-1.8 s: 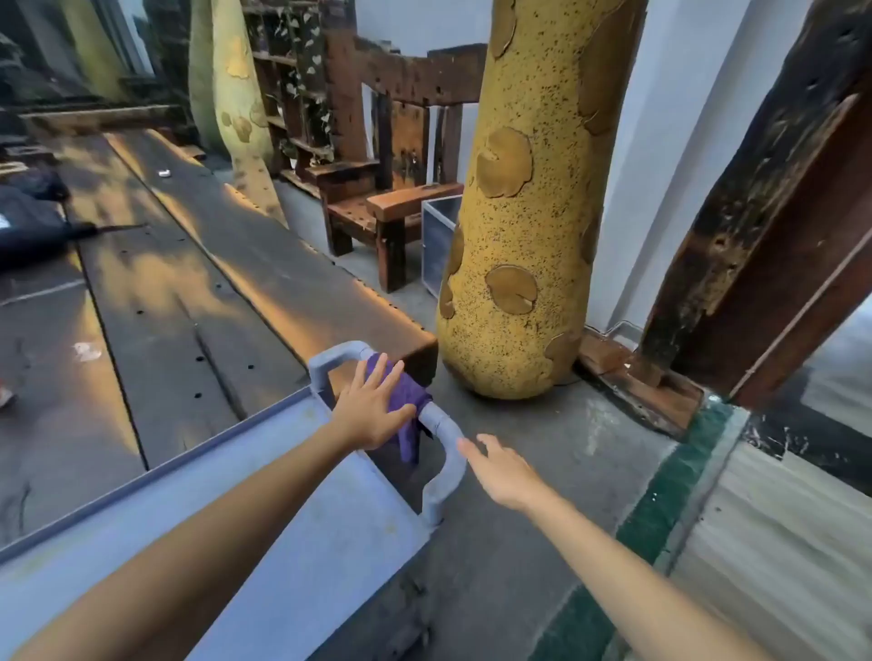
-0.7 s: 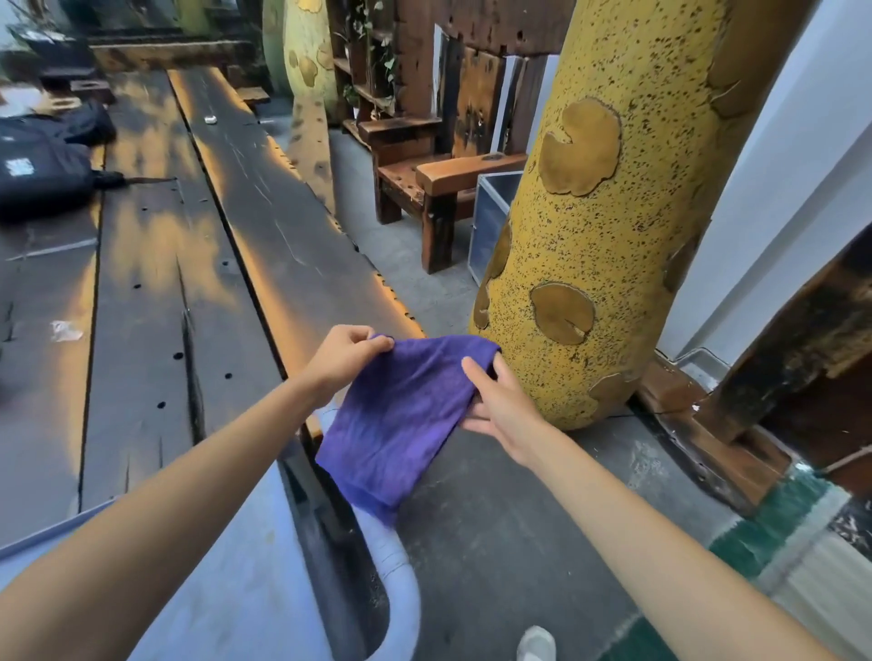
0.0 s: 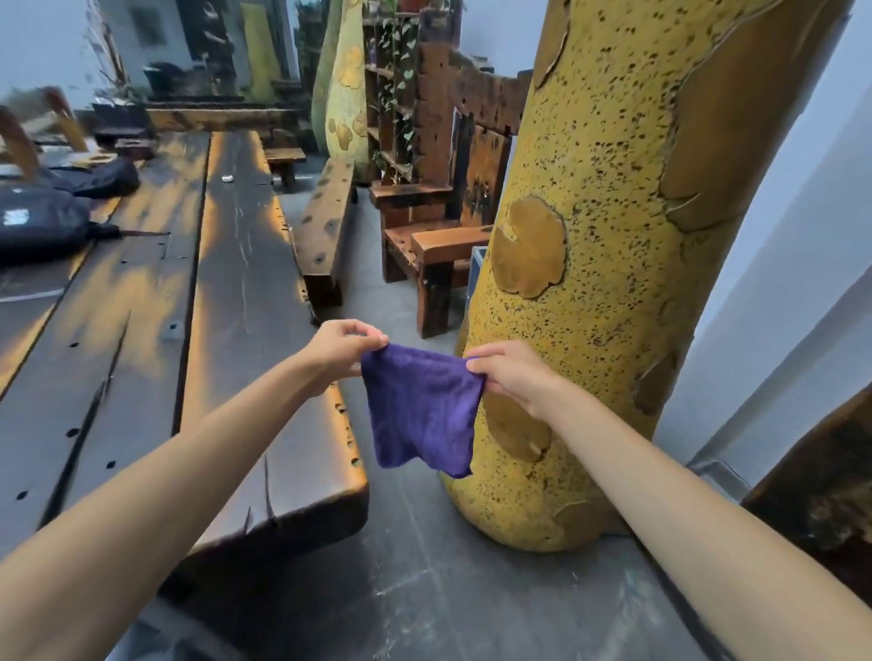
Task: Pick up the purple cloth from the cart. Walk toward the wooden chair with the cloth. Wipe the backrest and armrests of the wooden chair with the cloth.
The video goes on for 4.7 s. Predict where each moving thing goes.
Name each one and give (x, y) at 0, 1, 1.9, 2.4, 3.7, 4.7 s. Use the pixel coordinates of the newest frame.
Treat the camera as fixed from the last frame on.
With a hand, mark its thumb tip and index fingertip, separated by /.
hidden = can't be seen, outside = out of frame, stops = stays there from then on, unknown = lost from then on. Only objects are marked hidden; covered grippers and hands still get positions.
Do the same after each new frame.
purple cloth: (422, 406) (411, 258) (414, 210) (407, 191) (406, 136) (461, 64)
left hand: (388, 340)/(385, 344) (387, 231)/(390, 235) (399, 200)/(396, 204) (394, 178)/(397, 181) (397, 128)/(401, 131) (457, 62)/(461, 61)
right hand: (467, 369)/(468, 353) (441, 236)/(441, 247) (438, 209)/(433, 207) (431, 184)/(427, 180) (421, 138)/(419, 140) (473, 62)/(479, 54)

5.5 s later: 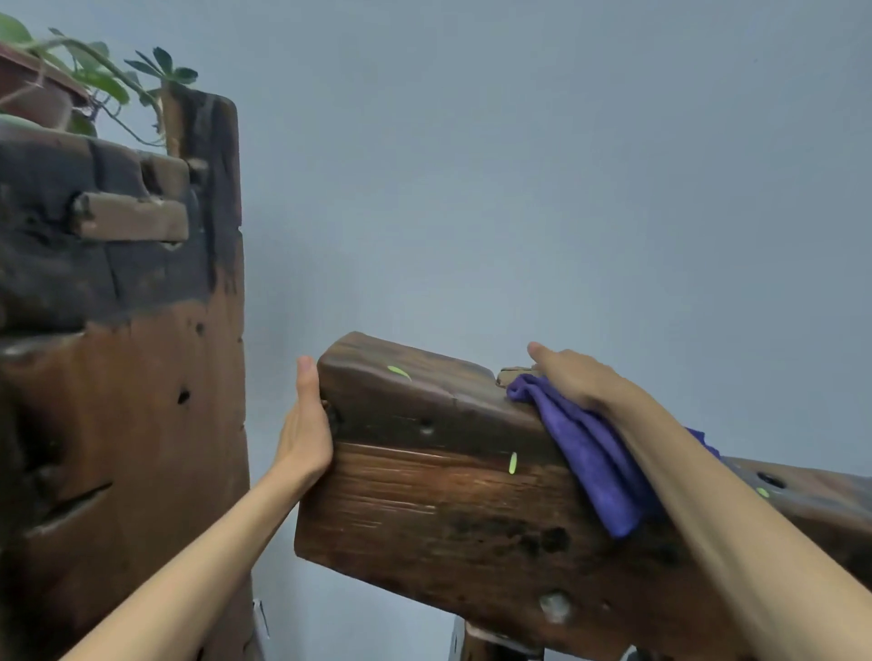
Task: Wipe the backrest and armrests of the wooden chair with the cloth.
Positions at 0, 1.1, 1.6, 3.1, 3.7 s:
purple cloth: (599, 450) (653, 492) (614, 444) (369, 377) (575, 457)
left hand: (304, 355)/(348, 378) (311, 374)/(354, 386) (309, 377)/(347, 385) (305, 386)/(351, 399) (305, 386)/(349, 401)
right hand: (536, 344)/(538, 378) (612, 393)/(626, 428) (544, 361)/(527, 359) (335, 394)/(312, 338) (514, 523)/(485, 479)

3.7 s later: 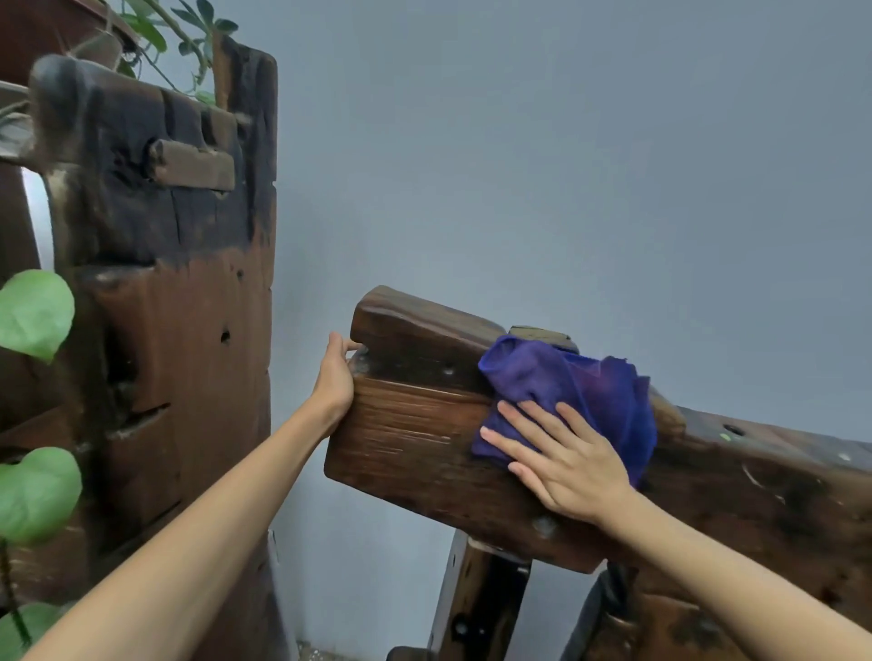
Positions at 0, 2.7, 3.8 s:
purple cloth: (572, 402) (674, 463) (363, 368)
left hand: (335, 333)/(371, 349) (447, 378)/(436, 369) (258, 355)/(318, 371)
right hand: (515, 455)/(494, 417) (666, 444)/(677, 400) (336, 421)/(341, 407)

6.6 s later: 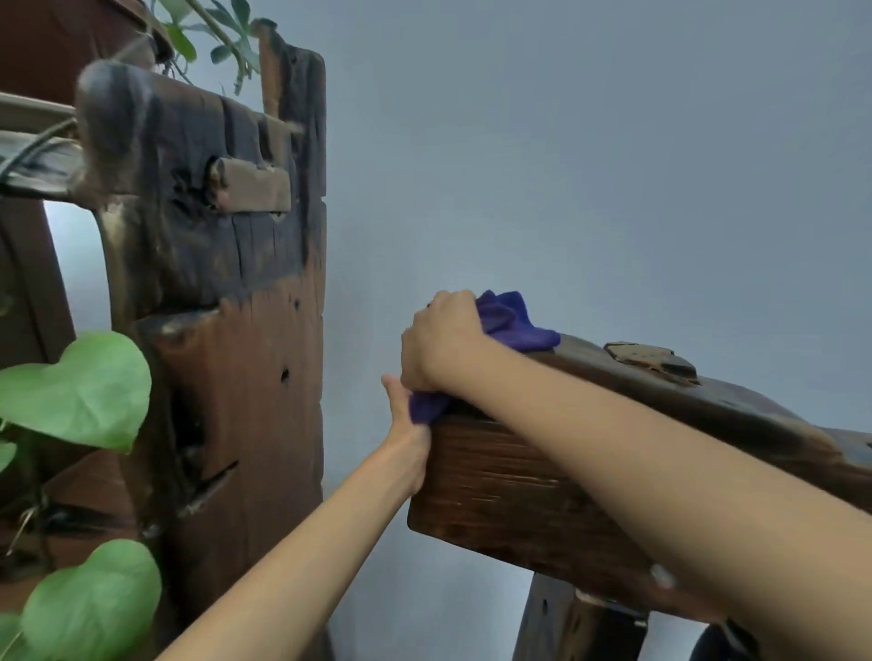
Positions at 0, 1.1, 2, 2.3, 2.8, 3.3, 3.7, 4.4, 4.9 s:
purple cloth: (490, 334) (628, 463) (571, 411) (667, 561) (718, 388) (697, 398) (743, 419) (742, 410) (745, 440)
left hand: (386, 365)/(459, 395) (446, 325)/(468, 330) (447, 328)/(465, 332) (459, 334)/(448, 324) (656, 317)/(616, 342) (607, 272)/(584, 325) (617, 339)/(575, 338) (611, 342)/(582, 350) (674, 370)/(606, 346)
right hand: (408, 368)/(426, 353) (593, 499)/(567, 462) (490, 418)/(501, 369) (608, 567)/(610, 537) (674, 347)/(669, 373) (613, 357)/(584, 358) (731, 377)/(699, 371) (658, 448)/(654, 397) (696, 464)/(672, 422)

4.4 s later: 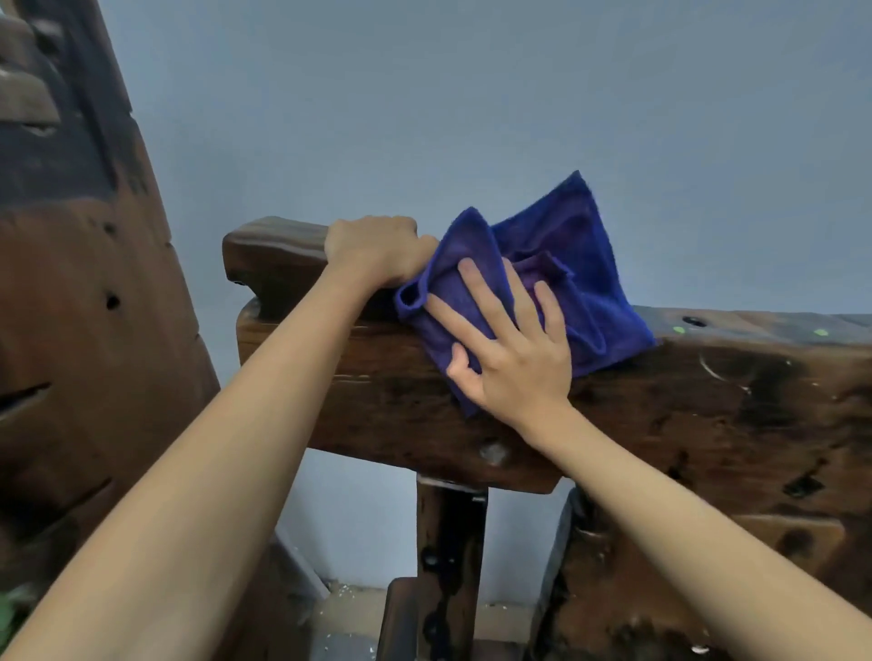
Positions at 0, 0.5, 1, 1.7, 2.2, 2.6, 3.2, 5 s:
purple cloth: (529, 289) (532, 318) (582, 392) (578, 401) (575, 407) outside (497, 438) outside
left hand: (423, 237)/(408, 250) (472, 257)/(433, 245) (496, 266)/(477, 279) (620, 258)/(574, 273) (599, 247)/(555, 279) (615, 254)/(558, 292) (596, 247)/(569, 268) (825, 241)/(729, 253)
right hand: (459, 335)/(440, 284) (491, 346)/(461, 307) (548, 423)/(531, 382) unknown

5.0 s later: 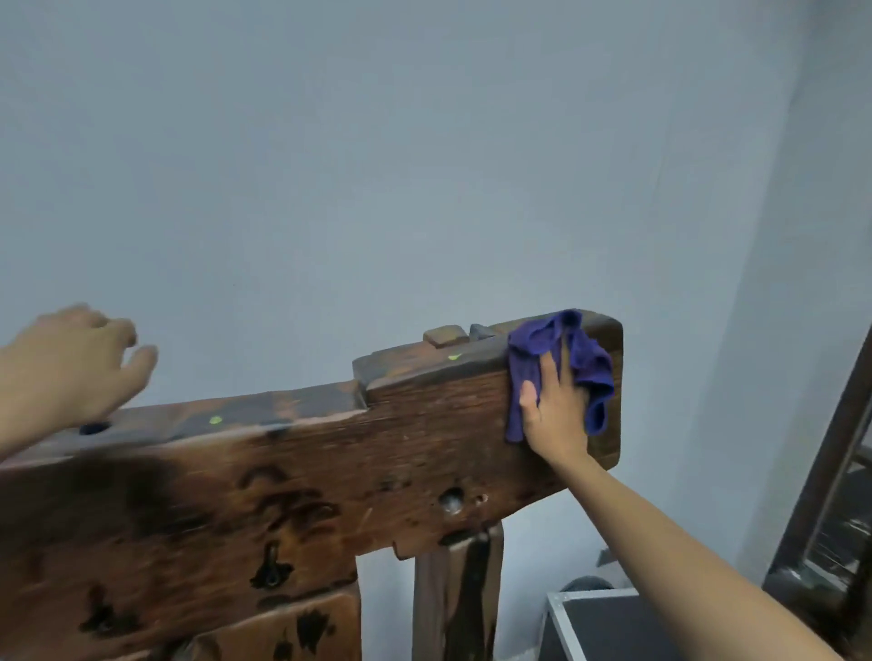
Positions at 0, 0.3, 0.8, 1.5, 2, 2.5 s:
purple cloth: (560, 368) (607, 423) (461, 434) (524, 482) (486, 457) (485, 515)
left hand: (165, 335)/(136, 348) (441, 365)/(411, 366) (438, 376)/(405, 350) (452, 360)/(420, 377) (439, 368)/(407, 361) (433, 357)/(416, 386)
right hand: (526, 378)/(539, 337) (595, 412)/(617, 396) (420, 468)/(405, 421) (499, 471)/(516, 458) (445, 470)/(461, 430) (440, 534)/(442, 487)

